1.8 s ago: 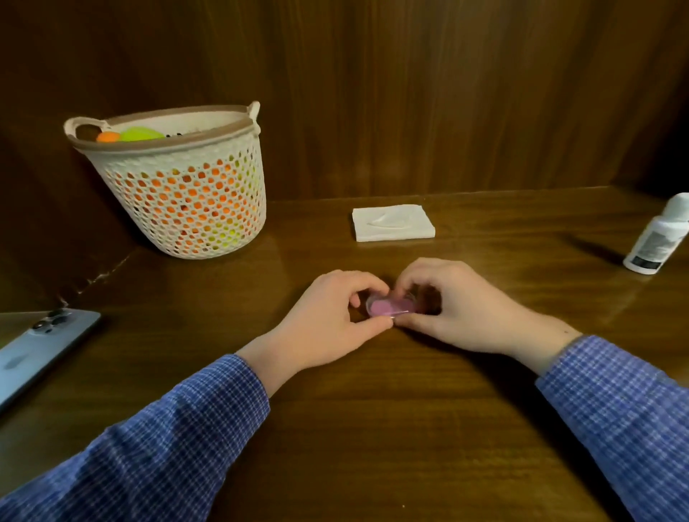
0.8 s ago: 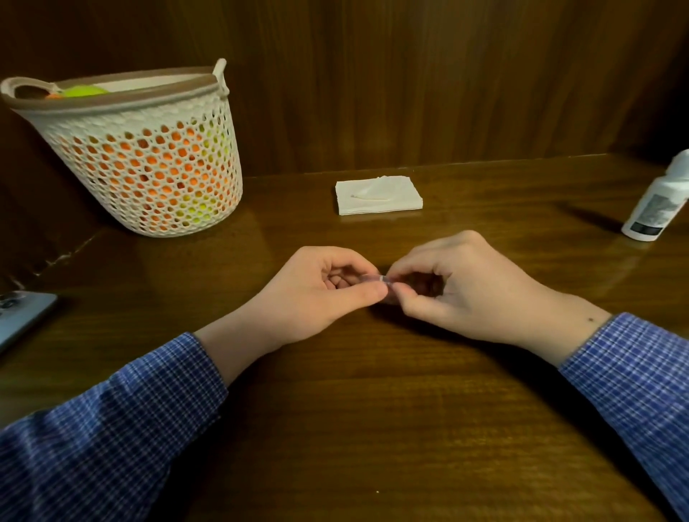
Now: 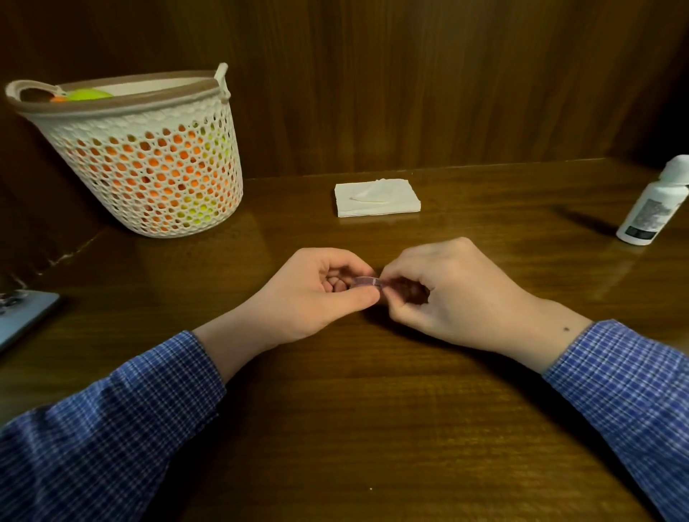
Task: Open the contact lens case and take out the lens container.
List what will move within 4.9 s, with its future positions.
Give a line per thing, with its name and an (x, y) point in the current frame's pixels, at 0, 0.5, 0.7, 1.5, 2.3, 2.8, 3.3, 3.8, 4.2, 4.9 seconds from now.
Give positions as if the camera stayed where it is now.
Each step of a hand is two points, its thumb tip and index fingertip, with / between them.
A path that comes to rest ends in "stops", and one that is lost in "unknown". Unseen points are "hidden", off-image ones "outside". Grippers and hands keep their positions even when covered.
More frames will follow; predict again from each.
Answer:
clear hinged plastic case: (374, 286) (381, 302) (382, 308) (381, 297) (381, 288) (375, 290) (375, 291) (373, 289) (318, 246) (320, 246)
translucent two-well lens container: hidden (381, 306) (384, 315) (386, 315) (383, 306) (407, 328) stops
pink round screw cap: hidden (395, 311) (397, 315) (399, 316) (396, 304) (421, 326) stops
pink round screw cap: hidden (369, 303) (370, 313) (374, 314) (369, 304) (393, 327) stops
left hand: (375, 292)/(383, 285) (373, 319)/(379, 259) (374, 330)/(381, 261) (383, 331)/(375, 250) (381, 325)/(378, 261) (368, 310)/(375, 275) (365, 292)/(379, 280) (368, 299)/(378, 281) (312, 252)/(319, 235) (404, 344)/(413, 325)
right hand: (377, 293)/(373, 290) (384, 295)/(381, 279) (388, 293)/(383, 284) (387, 307)/(389, 301) (389, 304)/(392, 297) (411, 308)/(412, 304) (396, 289)/(386, 284) (393, 294)/(381, 284) (393, 294)/(380, 284) (400, 338)/(411, 329)

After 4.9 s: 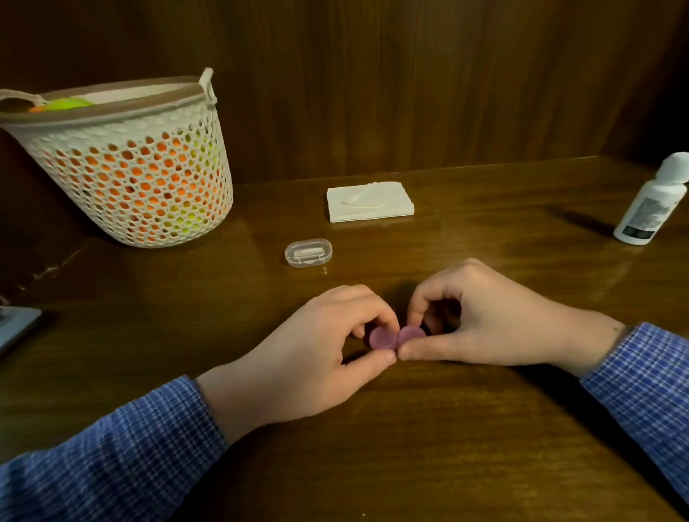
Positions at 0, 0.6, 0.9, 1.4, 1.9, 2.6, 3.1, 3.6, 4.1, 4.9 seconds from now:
right hand: (393, 350)/(404, 339) (385, 362)/(402, 350) (389, 361)/(406, 350) (390, 362)/(403, 350) (397, 352)/(396, 319) (397, 356)/(380, 298) (394, 354)/(394, 335) (394, 351)/(397, 339) (397, 353)/(388, 305) (394, 354)/(393, 323)

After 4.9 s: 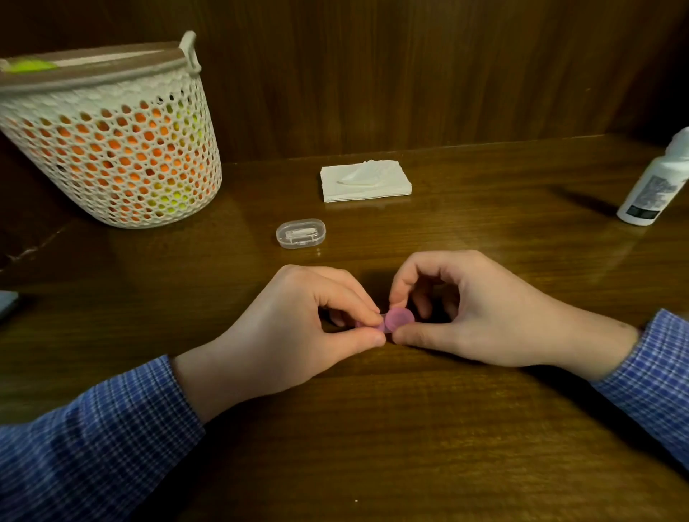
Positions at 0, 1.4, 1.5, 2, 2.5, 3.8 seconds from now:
pink round screw cap: (399, 320) (400, 319) (400, 319) (399, 319) (402, 307) (408, 248)
right hand: (389, 337)/(388, 305) (392, 335)/(373, 263) (389, 346)/(371, 265) (387, 344)/(373, 279) (401, 323)/(378, 295) (397, 249)/(403, 236)

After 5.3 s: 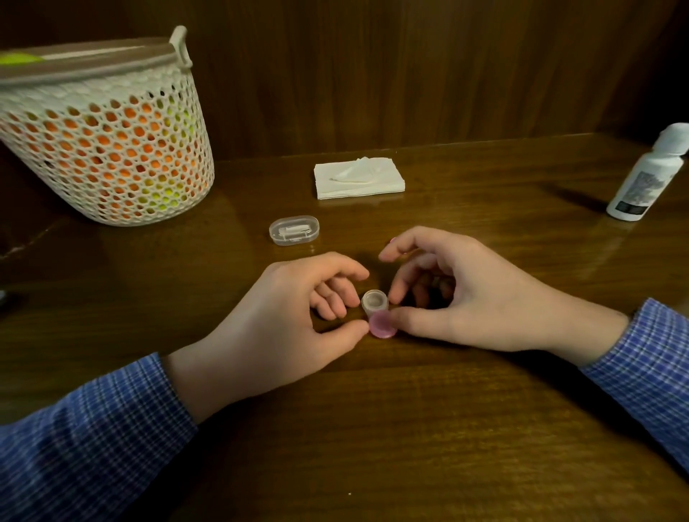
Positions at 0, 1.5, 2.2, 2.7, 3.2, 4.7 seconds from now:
pink round screw cap: (383, 324) (389, 307) stops
left hand: (372, 328)/(376, 266) (370, 322)/(372, 259) (367, 321)/(373, 291) stops
right hand: (383, 321)/(372, 253) (371, 323)/(376, 310) (373, 330)/(379, 316) (377, 321)/(367, 275) (377, 320)/(365, 267) (377, 326)/(372, 272)

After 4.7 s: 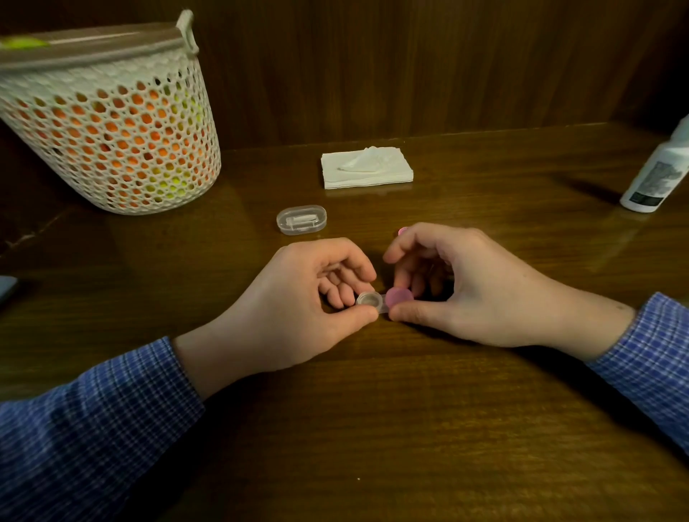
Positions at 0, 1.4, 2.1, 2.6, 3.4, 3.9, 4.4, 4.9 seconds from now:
pink round screw cap: (398, 298) (399, 298) (398, 296) (399, 296) (399, 295) (399, 295) (448, 206) (431, 233)
right hand: (386, 315)/(381, 262) (390, 312)/(379, 264) (396, 312)/(379, 259) (394, 314)/(378, 267) (393, 310)/(380, 276) (392, 308)/(380, 277) (436, 216)/(440, 194) (422, 237)/(429, 227)

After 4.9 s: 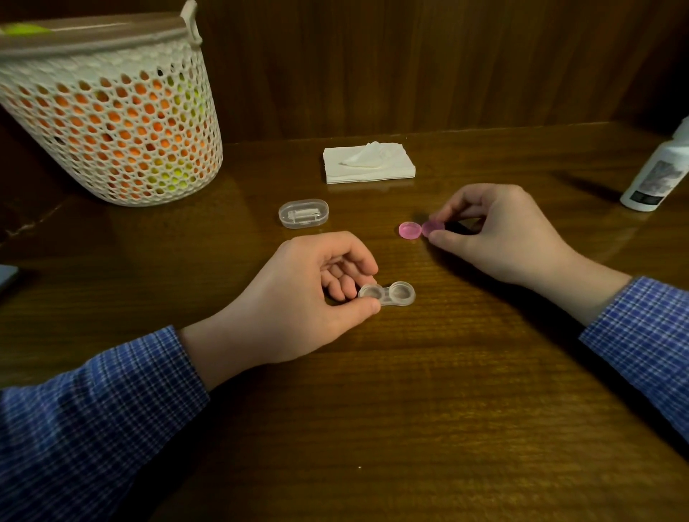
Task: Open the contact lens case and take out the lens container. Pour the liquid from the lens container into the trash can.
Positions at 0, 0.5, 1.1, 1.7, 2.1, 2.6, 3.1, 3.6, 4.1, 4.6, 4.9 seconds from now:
translucent two-well lens container: (386, 295) (387, 294) (361, 280) hidden hidden hidden outside outside outside (335, 289) (420, 276)
left hand: (378, 306)/(380, 275) (378, 306)/(382, 273) (351, 293)/(351, 254) unknown
right hand: (424, 232)/(431, 222) (394, 315)/(379, 258) (373, 293)/(357, 206) unknown

